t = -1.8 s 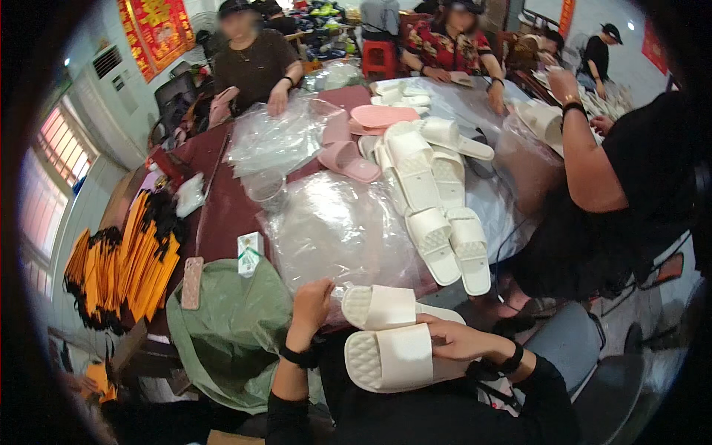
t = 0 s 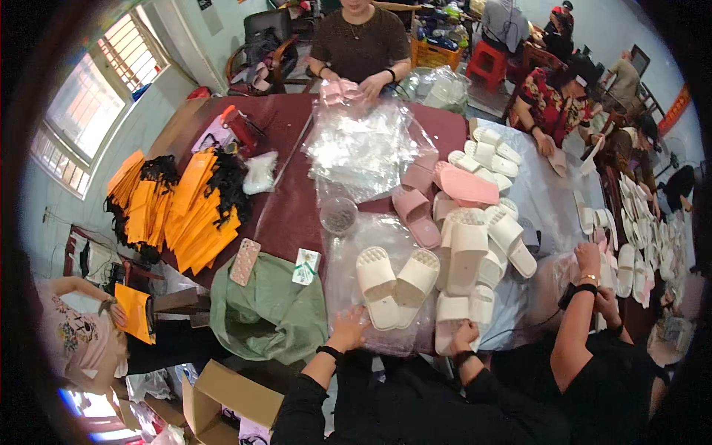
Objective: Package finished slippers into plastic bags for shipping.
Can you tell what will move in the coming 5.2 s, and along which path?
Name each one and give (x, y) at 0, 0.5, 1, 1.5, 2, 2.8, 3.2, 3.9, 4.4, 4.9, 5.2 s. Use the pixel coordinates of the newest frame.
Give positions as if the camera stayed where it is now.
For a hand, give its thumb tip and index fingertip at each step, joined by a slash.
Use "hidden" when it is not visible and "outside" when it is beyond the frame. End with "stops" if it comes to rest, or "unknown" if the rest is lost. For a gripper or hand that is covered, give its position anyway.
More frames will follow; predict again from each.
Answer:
pair of white slippers: (396, 287) (396, 287) (396, 287) (396, 287) (384, 271) (406, 354) (403, 353) (425, 321) (460, 256) (471, 256) (471, 256)
pair of white slippers: (463, 311) (470, 293) (487, 230) (491, 236) stops
pair of white slippers: hidden hidden hidden hidden (473, 288) (473, 288) (473, 288) (473, 288) (473, 288) (473, 299) (456, 306)
left hand: (363, 338)/(370, 321) (363, 282)/(363, 262) (355, 241)/(335, 241) (347, 239)/(342, 241) (334, 232)/(328, 228) (358, 313)/(367, 302) (360, 291)/(365, 286) (358, 327)/(373, 306) (345, 325)/(365, 307) (350, 321)/(364, 308) (350, 321)/(361, 312)
right hand: (465, 319)/(462, 319) (477, 295)/(477, 298) (492, 249)/(498, 243) (407, 301)/(415, 302) (370, 281)/(376, 274) (412, 359)/(405, 348) (408, 355)/(404, 346) (434, 320)/(434, 310) (476, 261)/(483, 254) (472, 303)/(480, 304) (463, 308)/(467, 302)

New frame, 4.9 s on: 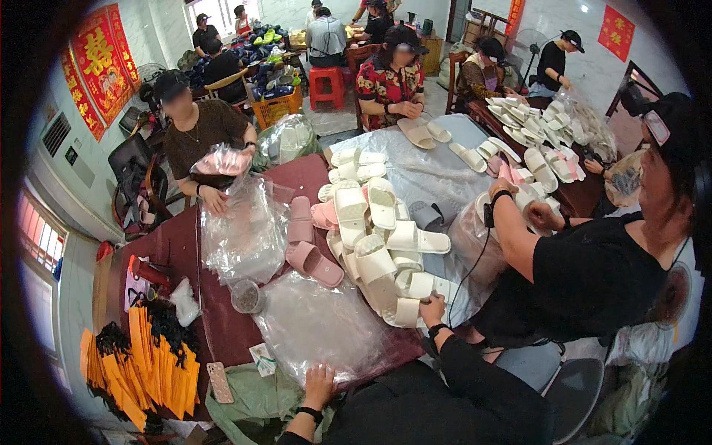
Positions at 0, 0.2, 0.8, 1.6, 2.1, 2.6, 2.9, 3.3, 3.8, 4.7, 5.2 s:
pair of white slippers: (418, 298) (406, 315) (367, 312) (380, 364) (367, 337) (352, 346) (343, 389) (331, 425) (265, 441) (278, 444) (276, 439)
clear plastic bag: (320, 325) (320, 325) (320, 325) (313, 324) (319, 332) (327, 339) (352, 384) (339, 407) (278, 429) stops
green woven sack: (256, 403) (256, 403) (256, 403) (256, 403) (256, 403) (256, 403) (256, 403) (256, 403) (263, 392) (272, 401) (261, 415)
left hand: (334, 383)/(336, 366) (334, 383)/(337, 371) (330, 379)/(331, 373) (333, 357)/(331, 342) (357, 365)/(356, 350) (396, 392)/(408, 378) (344, 390)/(351, 374) (268, 423)/(268, 412) (274, 433)/outside outside outside
right hand: (419, 302)/(427, 298) (412, 312)/(412, 305) (374, 308)/(371, 307) (381, 367)/(383, 361) (357, 361)/(360, 356) (379, 371)/(375, 363) (366, 398)/(349, 386) (356, 434)/(354, 437) (277, 426)/(278, 434) (262, 436)/outside (286, 444)/(274, 434)

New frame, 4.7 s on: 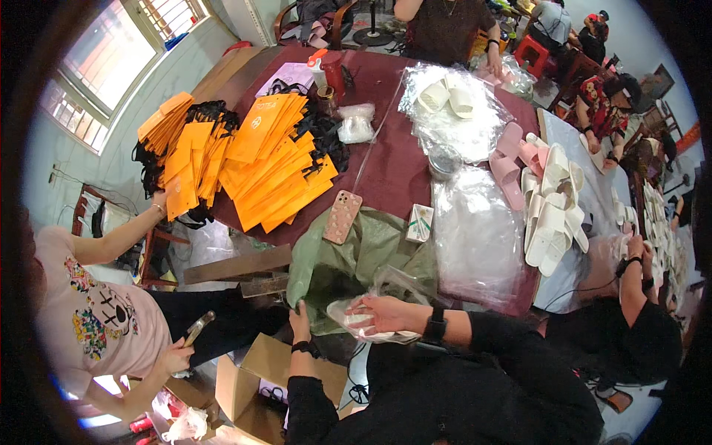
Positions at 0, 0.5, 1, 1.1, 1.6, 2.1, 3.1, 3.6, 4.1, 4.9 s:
pair of white slippers: (550, 231) (550, 231) (550, 231) (550, 231) (550, 231) (550, 231) (550, 231) (543, 223) (550, 234) (534, 257)
pair of white slippers: (369, 316) (343, 309) hidden hidden hidden hidden hidden hidden hidden hidden
clear plastic bag: (380, 306) (347, 303) hidden hidden hidden hidden hidden hidden hidden hidden
green woven sack: (358, 267) (366, 275) (365, 284) (365, 283) (372, 275) (392, 274) (416, 257) stops
left hand: (300, 307)/(295, 308) (335, 328)/(332, 315) (324, 338)/(325, 324) (320, 332)/(321, 321) (299, 301)/(305, 306) (319, 297)/(300, 291) (450, 288)/(460, 270) (452, 290)/(456, 272) (431, 306)/(434, 289) (402, 259)/(400, 255)
right hand: (360, 299)/(350, 309) (354, 320)/(344, 302) (382, 340)/(362, 318) (388, 331)/(375, 315) (432, 316)/(433, 314) (451, 326)/(440, 314) (538, 237)/(563, 233) (544, 227)/(563, 226) (542, 239)/(544, 236) (528, 258)/(530, 252)

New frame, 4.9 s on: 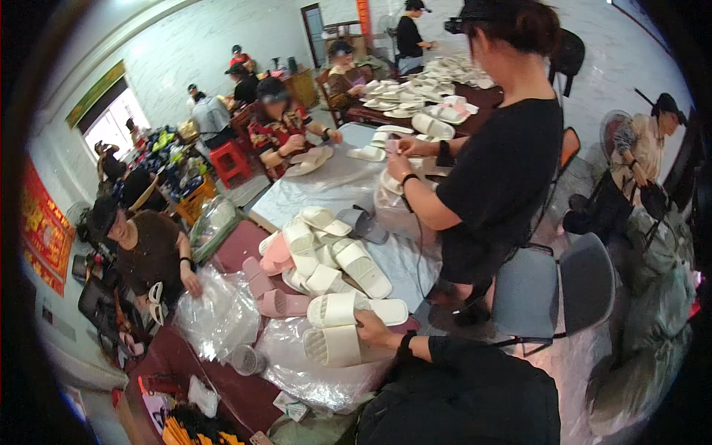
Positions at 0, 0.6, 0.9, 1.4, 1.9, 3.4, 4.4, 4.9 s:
pair of white slippers: (347, 327) (354, 336) (353, 332) (350, 343) (367, 359) (349, 370) (345, 374) (344, 357)
clear plastic bag: (311, 367) (311, 367) (311, 367) (311, 367) (303, 359) (301, 350) (298, 353) (295, 355)
left hand: (320, 423)/(320, 419) (315, 389)/(316, 393) (322, 432)/(328, 438) (363, 386)/(350, 377) (346, 386)/(337, 375) (308, 389)/(310, 386) (309, 378)/(291, 374) (318, 377)/(304, 377)
right hand: (353, 323)/(350, 316) (357, 333)/(352, 325) (356, 332)/(350, 324) (360, 335)/(356, 330) (370, 347)/(363, 349) (358, 362)/(352, 360) (356, 360)/(349, 357) (356, 346)/(353, 339)

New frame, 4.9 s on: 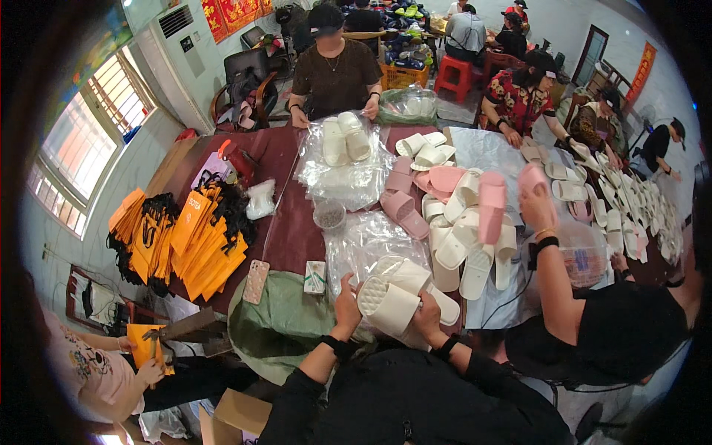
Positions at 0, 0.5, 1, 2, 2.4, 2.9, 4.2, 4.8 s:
pair of white slippers: (400, 298) (409, 299) (410, 295) (391, 286) (384, 282) (384, 284) (382, 300) (379, 276)
clear plastic bag: (378, 258) (377, 263) (380, 265) (381, 265) (374, 268) (375, 267) (376, 283) (381, 265)
left hand: (364, 286)/(355, 275) (364, 285)/(358, 282) (387, 294)/(378, 284) (367, 296)/(363, 288) (350, 305)/(345, 291) (356, 303)/(348, 294) (354, 320)/(354, 323) (349, 271)/(352, 275)
right hand: (414, 300)/(418, 294) (409, 299)/(416, 294) (417, 293)/(421, 287) (399, 289)/(407, 284) (398, 297)/(412, 280) (412, 284)/(416, 280) (409, 314)/(416, 312) (413, 276)/(412, 280)

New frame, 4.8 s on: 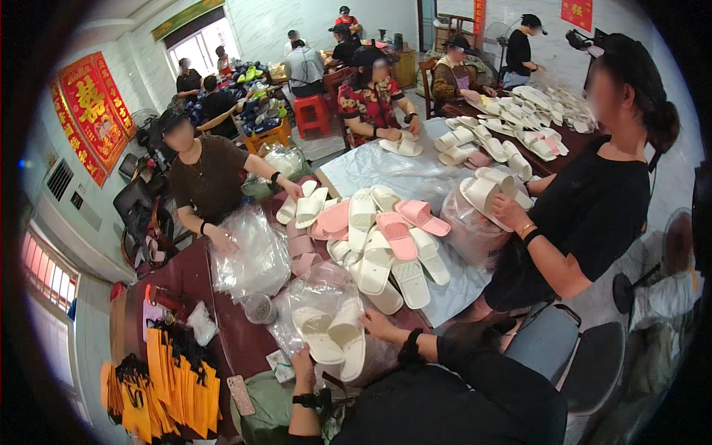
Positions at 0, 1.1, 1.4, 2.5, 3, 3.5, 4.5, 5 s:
pair of white slippers: (332, 334) (244, 383) (249, 431) (284, 438) hidden hidden hidden hidden
clear plastic bag: (328, 323) (251, 377) (260, 426) (284, 438) hidden hidden hidden hidden
pink slipper: (396, 236) (396, 236) (396, 236) (396, 236) (396, 236) (396, 236) (404, 229) (345, 286)
pink slipper: (423, 217) (423, 217) (423, 217) (423, 217) (423, 217) (423, 217) (420, 216) (342, 242)
left hand: (305, 344)/(311, 345) (191, 405)/(211, 408) (193, 443)/outside (251, 429)/(256, 436) (308, 359)/(305, 359) (354, 369)/(352, 359) (352, 370)/(348, 365) (342, 305)/(336, 290)
right hand: (359, 317)/(362, 320) (315, 332)/(320, 331) (308, 391)/(310, 390) (329, 381)/(328, 379) (351, 365)/(350, 362) (389, 293)/(391, 282) (406, 219)/(403, 215) (352, 281)/(350, 261)

